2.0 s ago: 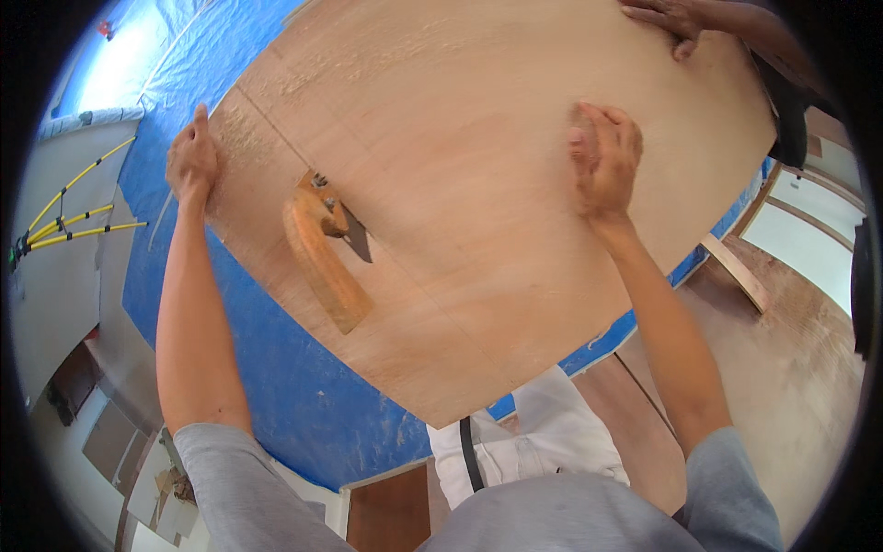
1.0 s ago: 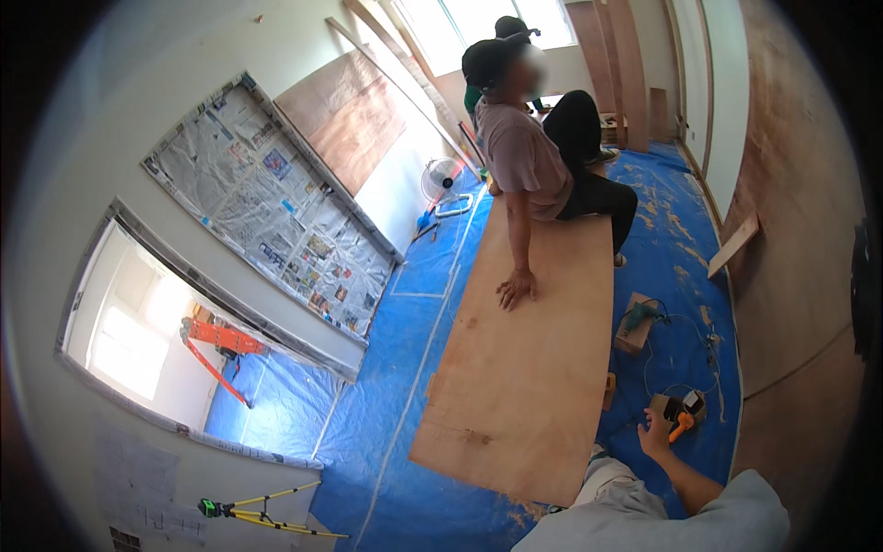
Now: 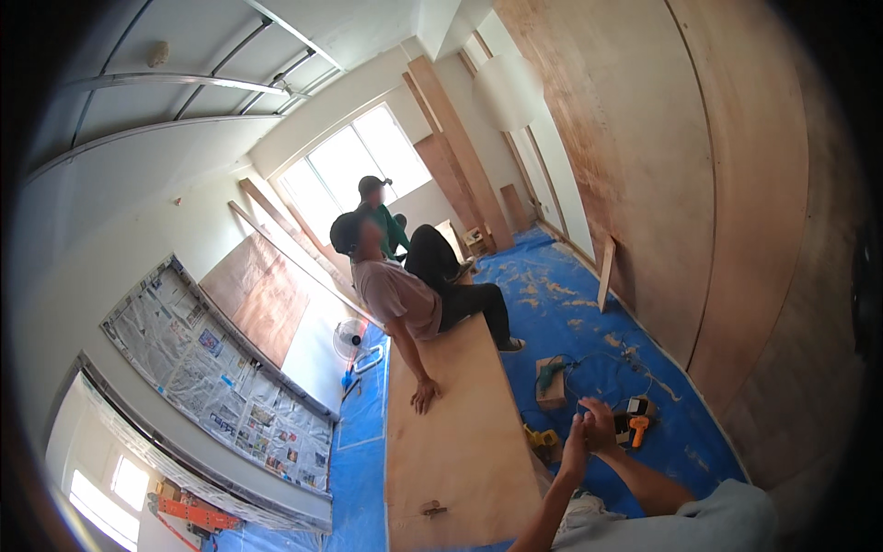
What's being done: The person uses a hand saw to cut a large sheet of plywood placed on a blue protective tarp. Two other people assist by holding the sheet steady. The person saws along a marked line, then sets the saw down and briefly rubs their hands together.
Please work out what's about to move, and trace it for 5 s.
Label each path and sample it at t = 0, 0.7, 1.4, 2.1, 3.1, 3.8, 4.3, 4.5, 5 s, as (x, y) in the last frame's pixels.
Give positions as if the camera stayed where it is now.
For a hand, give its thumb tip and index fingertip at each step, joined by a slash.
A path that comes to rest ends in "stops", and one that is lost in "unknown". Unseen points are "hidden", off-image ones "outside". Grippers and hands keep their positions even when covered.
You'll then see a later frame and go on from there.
left hand: (561, 420)/(585, 418) (487, 459)/(496, 448) (561, 480)/(538, 449) (550, 551)/(553, 509) (511, 533)/(463, 520) (443, 549)/(414, 537) (462, 535)/(417, 525) (465, 532)/(422, 530) (513, 548)/(494, 544)
right hand: (584, 413)/(584, 397) (545, 469)/(513, 450) (559, 451)/(523, 452) (544, 543)/outside outside/(447, 511) outside/(444, 531) outside (461, 543)/outside (464, 547)/outside

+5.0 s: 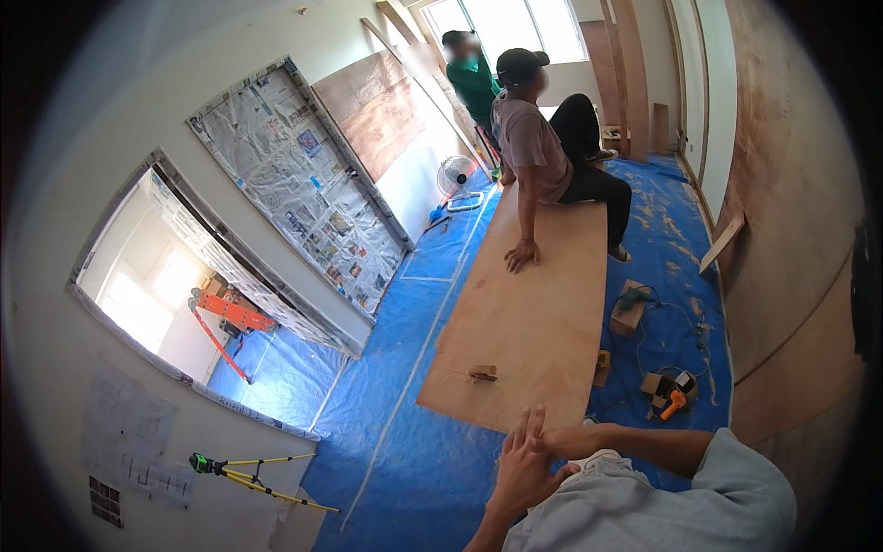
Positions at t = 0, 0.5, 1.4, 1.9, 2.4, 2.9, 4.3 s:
left hand: (579, 463)/(555, 447) (562, 460)/(559, 451) (546, 524)/(592, 474) (562, 490)/(581, 450) (564, 498)/(578, 446) (569, 501)/(573, 461) (572, 452)/(546, 423)
right hand: (532, 438)/(519, 446) (558, 421)/(530, 465) (573, 446)/(543, 512) (577, 449)/(531, 507) (578, 445)/(521, 493) (585, 439)/(549, 448) (519, 463)/(510, 423)

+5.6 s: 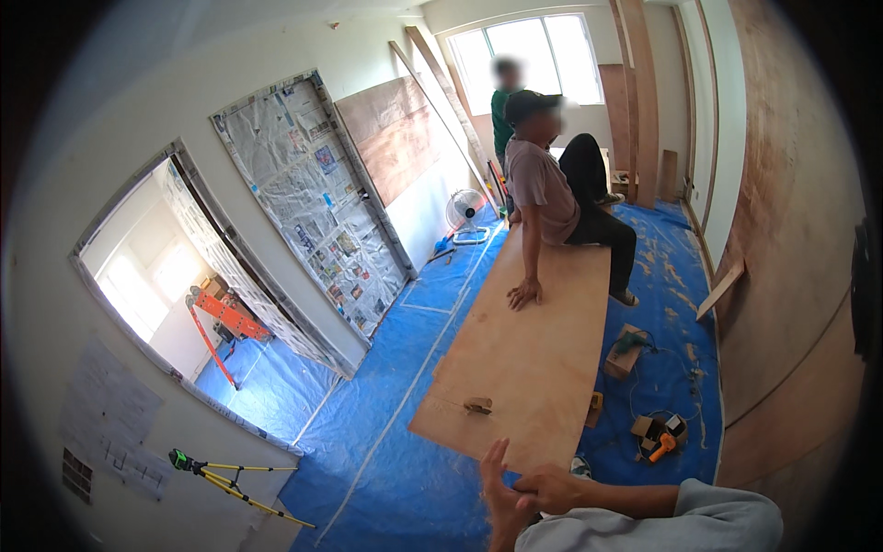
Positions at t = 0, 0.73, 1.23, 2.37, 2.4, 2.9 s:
left hand: (534, 472)/(503, 441) (544, 502)/(583, 477) (558, 521)/(589, 485) (564, 502)/(576, 488) (562, 500)/(574, 487) (534, 484)/(536, 474)
right hand: (512, 507)/(524, 500) (562, 479)/(547, 532) (581, 479)/(549, 528) (580, 474)/(511, 525) (578, 473)/(508, 525) (528, 473)/(513, 479)

